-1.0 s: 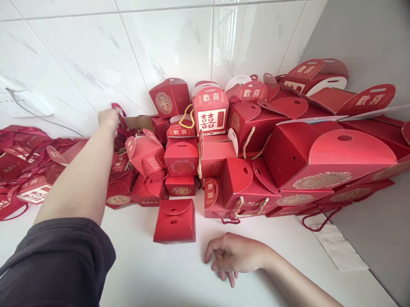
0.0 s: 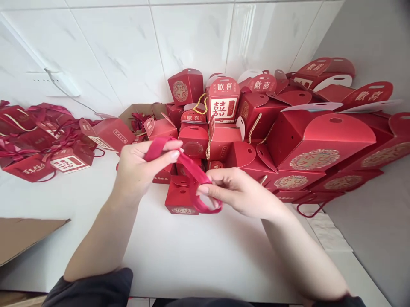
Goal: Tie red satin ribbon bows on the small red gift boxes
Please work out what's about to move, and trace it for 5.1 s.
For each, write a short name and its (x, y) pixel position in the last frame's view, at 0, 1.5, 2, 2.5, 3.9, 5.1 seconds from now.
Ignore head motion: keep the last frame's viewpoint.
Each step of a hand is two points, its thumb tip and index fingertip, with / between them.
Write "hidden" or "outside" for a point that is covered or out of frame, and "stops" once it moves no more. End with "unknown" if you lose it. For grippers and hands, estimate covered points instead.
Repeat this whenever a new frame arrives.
small red gift box: (181, 196) (181, 196) (181, 196) (181, 196) (186, 197) (187, 204)
red satin ribbon: (191, 168) (241, 249) (290, 247) (277, 199) (224, 216) (227, 221)
left hand: (183, 153)/(179, 140) (188, 264)/(189, 284) (196, 250)/(198, 260) (204, 202)/(208, 189) (184, 203)/(182, 188) (187, 202)/(190, 190)
right hand: (199, 195)/(209, 204) (283, 249)/(298, 260) unknown

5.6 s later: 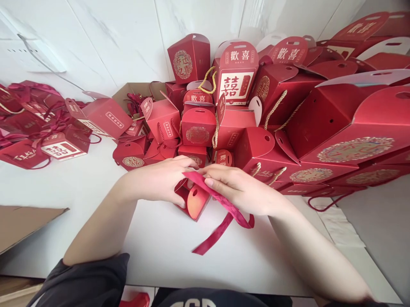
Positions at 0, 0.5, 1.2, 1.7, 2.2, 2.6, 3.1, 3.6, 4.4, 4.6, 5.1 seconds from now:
small red gift box: (192, 198) (189, 198) (186, 179) (191, 182) (191, 183) (188, 186) (191, 182) (195, 186) stops
red satin ribbon: (231, 209) (229, 218) (230, 210) (228, 213) (221, 215) (207, 211) (212, 203) (213, 211) stops
left hand: (190, 199)/(193, 186) (199, 172)/(194, 184) (195, 158)/(197, 168) (196, 165)/(197, 175) (196, 170)/(190, 179) (189, 164)/(188, 172) (184, 175)/(187, 166) (185, 163)/(190, 160) (182, 164)/(189, 162) (182, 165)/(189, 162) (186, 162)/(185, 170)
right hand: (207, 180)/(218, 195) (221, 201)/(221, 215) (225, 173)/(232, 187) (217, 178)/(229, 192) (211, 175)/(222, 189) (199, 178)/(199, 186) (218, 163)/(207, 166) (199, 168)/(196, 181) (198, 169)/(195, 183) (196, 170)/(195, 184) (195, 172)/(194, 185)

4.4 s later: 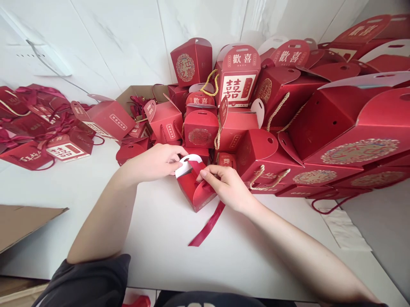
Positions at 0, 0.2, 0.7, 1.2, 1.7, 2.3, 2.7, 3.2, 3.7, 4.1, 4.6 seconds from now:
small red gift box: (197, 187) (197, 187) (197, 187) (197, 188) (194, 192) (190, 195) (203, 198) (203, 200) (205, 201) (202, 201) (206, 209)
red satin ribbon: (217, 212) (217, 213) (216, 213) (192, 172) (207, 188) (196, 189) (199, 189) (198, 194) (199, 192) (201, 192) (212, 202)
left hand: (185, 165)/(191, 163) (185, 166)/(192, 163) (188, 163)/(187, 171) (131, 148)/(127, 154) (189, 186)/(183, 183) (171, 194)/(177, 193) (183, 190)/(194, 189) (188, 204)/(186, 193) (186, 200)/(173, 200) (156, 194)/(147, 195) (142, 196)/(153, 199)
right hand: (201, 170)/(198, 184) (199, 171)/(197, 185) (198, 173)/(197, 186) (216, 175)/(208, 177) (210, 191)/(221, 196) (217, 201)/(215, 196) (223, 188)/(219, 184) (211, 201)/(209, 196) (219, 196)/(214, 189) (247, 193)/(261, 201) (274, 175)/(299, 175)

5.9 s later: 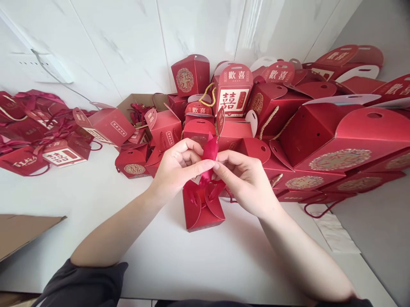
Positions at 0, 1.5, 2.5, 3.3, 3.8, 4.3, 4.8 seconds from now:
red satin ribbon: (208, 169) (221, 169) (222, 170) (234, 174) (246, 167) (241, 168) (226, 177)
left hand: (215, 163)/(203, 157) (202, 221)/(205, 199) (205, 218)/(208, 210) (196, 208)/(195, 203) (201, 206)/(195, 199) (202, 204)/(196, 202) (186, 201)/(185, 201)
right hand: (213, 164)/(210, 174) (234, 146)/(244, 174) (234, 155)/(241, 175) (253, 158)/(261, 176) unknown

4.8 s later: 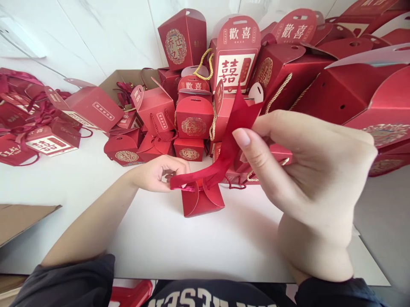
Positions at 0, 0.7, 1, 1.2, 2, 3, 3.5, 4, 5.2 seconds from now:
red satin ribbon: (221, 164) (220, 154) (222, 154) (223, 154) (223, 151) hidden (249, 153) (248, 152) (217, 134)
left hand: (179, 189)/(177, 190) (180, 191)/(170, 188) (186, 194)/(171, 187) (184, 197)/(174, 187) (179, 190)/(170, 185) (205, 208)/(217, 177) (205, 200)/(213, 185) (207, 197)/(213, 193) (213, 194)/(216, 191)
right hand: (246, 134)/(245, 156) (250, 134)/(246, 151) (258, 129)/(251, 155) (257, 130)/(249, 154) (258, 126)/(253, 152) unknown

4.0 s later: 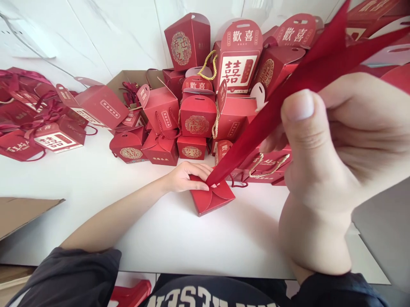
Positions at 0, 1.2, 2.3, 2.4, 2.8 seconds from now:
red satin ribbon: (251, 139) (221, 129) (211, 171) (213, 171) (217, 171)
left hand: (210, 192)/(215, 188) (215, 189)/(219, 187) (216, 190)/(215, 189) (216, 189)/(214, 190) (215, 184)/(214, 189)
right hand: (301, 91)/(297, 137) (233, 73)/(233, 113) (215, 171)/(220, 177) (217, 172)/(222, 174) (222, 173)/(228, 165)

